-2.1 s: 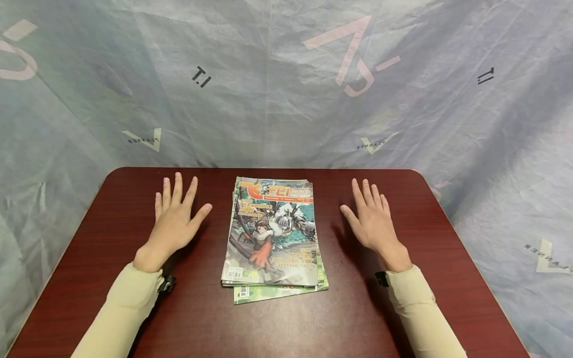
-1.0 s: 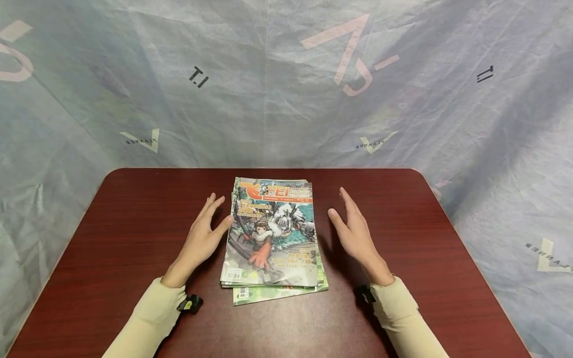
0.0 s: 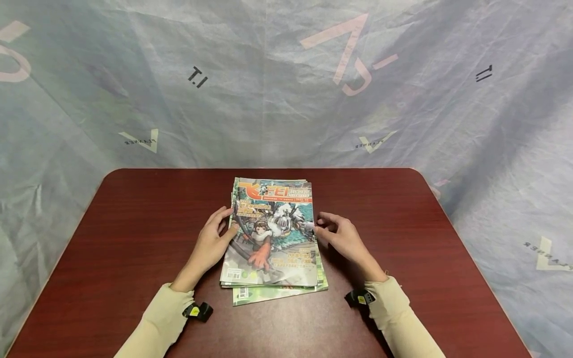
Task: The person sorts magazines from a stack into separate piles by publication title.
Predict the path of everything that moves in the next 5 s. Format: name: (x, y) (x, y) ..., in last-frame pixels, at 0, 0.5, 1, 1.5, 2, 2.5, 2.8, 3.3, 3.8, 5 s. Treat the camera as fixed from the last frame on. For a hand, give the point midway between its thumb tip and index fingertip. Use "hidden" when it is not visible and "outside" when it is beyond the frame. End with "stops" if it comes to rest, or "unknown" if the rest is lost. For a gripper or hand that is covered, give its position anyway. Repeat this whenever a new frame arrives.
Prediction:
orange-titled FEI magazine: (271, 231) (272, 230) (273, 229) (274, 229) (274, 229) (282, 227) (297, 226) (321, 227) (346, 228) (384, 230)
left hand: (235, 217) (235, 221) (236, 219) (235, 216) (235, 217) (244, 216) (257, 215) (281, 217) (307, 221) (355, 227)
right hand: (318, 221) (313, 225) (310, 224) (310, 223) (313, 221) (321, 218) (336, 217) (361, 218) (384, 218) (416, 219)

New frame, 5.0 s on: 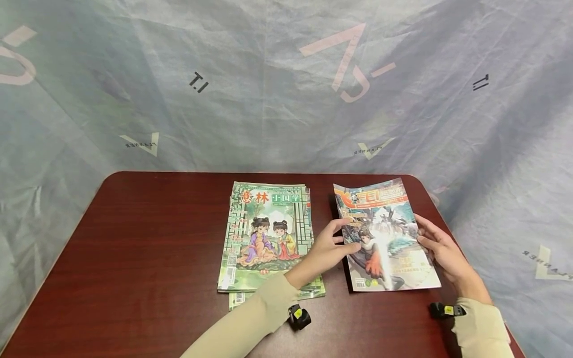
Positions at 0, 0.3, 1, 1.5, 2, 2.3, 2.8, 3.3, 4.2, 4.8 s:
left hand: (356, 233) (361, 232) (360, 234) (360, 238) (343, 235) (303, 228) (251, 209) (227, 200) (230, 216) (232, 219)
right hand: (414, 224) (415, 225) (419, 230) (418, 230) (408, 223) (392, 219) (365, 220) (336, 225) (313, 230) (312, 234)

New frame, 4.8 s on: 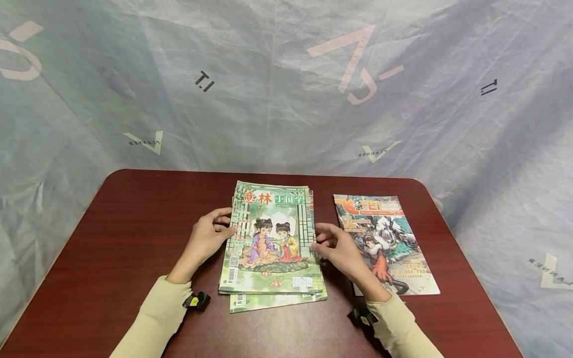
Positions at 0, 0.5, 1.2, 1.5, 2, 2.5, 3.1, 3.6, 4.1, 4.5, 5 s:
green Yilin magazine: (271, 236) (280, 237) (281, 237) (277, 234) (259, 228) (237, 229) (206, 232) (183, 233) (165, 239) stops
left hand: (234, 220) (243, 223) (241, 223) (236, 219) (217, 208) (198, 206) (168, 206) (146, 205) (129, 211) (129, 214) (130, 217)
right hand: (315, 236) (318, 235) (320, 231) (317, 229) (302, 224) (281, 222) (247, 227) (225, 226) (208, 232) (208, 236) (207, 239)

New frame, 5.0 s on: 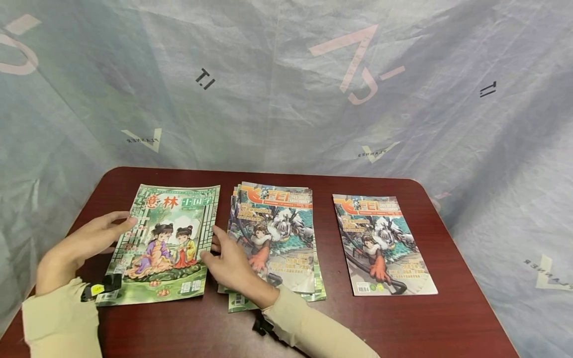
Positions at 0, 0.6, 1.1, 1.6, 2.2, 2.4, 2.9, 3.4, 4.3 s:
left hand: (128, 216) (132, 215) (152, 207) (185, 206) (217, 210) (223, 212) (229, 216) (233, 219) (235, 221)
right hand: (206, 238) (200, 246) (206, 243) (235, 236) (269, 227) (276, 224) (289, 217) (311, 209) (313, 213)

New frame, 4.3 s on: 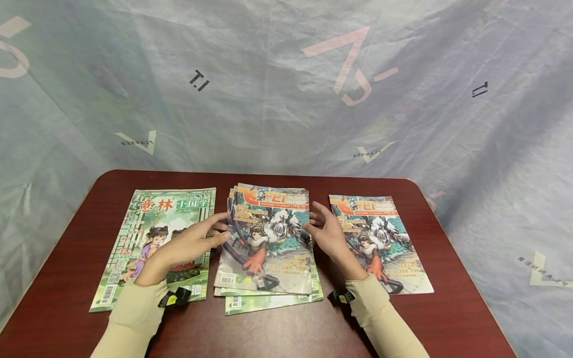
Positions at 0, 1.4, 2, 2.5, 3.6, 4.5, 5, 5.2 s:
orange-titled FEI magazine: (268, 238) (269, 238) (270, 238) (279, 236) (330, 246) (388, 245) stops
left hand: (231, 223) (232, 230) (234, 230) (244, 227) (295, 241) (356, 250) (361, 252) (362, 250)
right hand: (310, 213) (310, 214) (307, 216) (316, 215) (366, 223) (417, 218) stops

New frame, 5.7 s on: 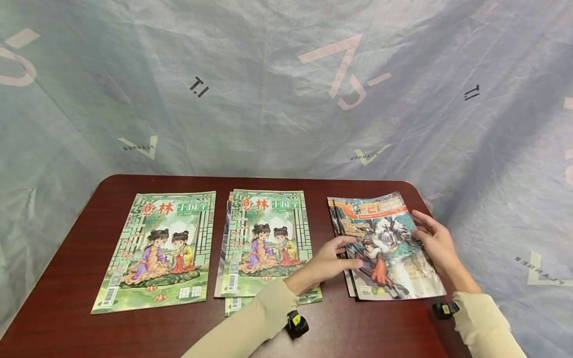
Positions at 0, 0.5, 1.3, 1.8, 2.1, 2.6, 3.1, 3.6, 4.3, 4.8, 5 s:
left hand: (361, 252) (361, 251) (353, 247) (326, 237) (296, 234) (262, 223) (240, 221) (239, 222) stops
right hand: (414, 219) (414, 221) (410, 222) (376, 221) (356, 227) (336, 235) (321, 237) (313, 238) (310, 236) stops

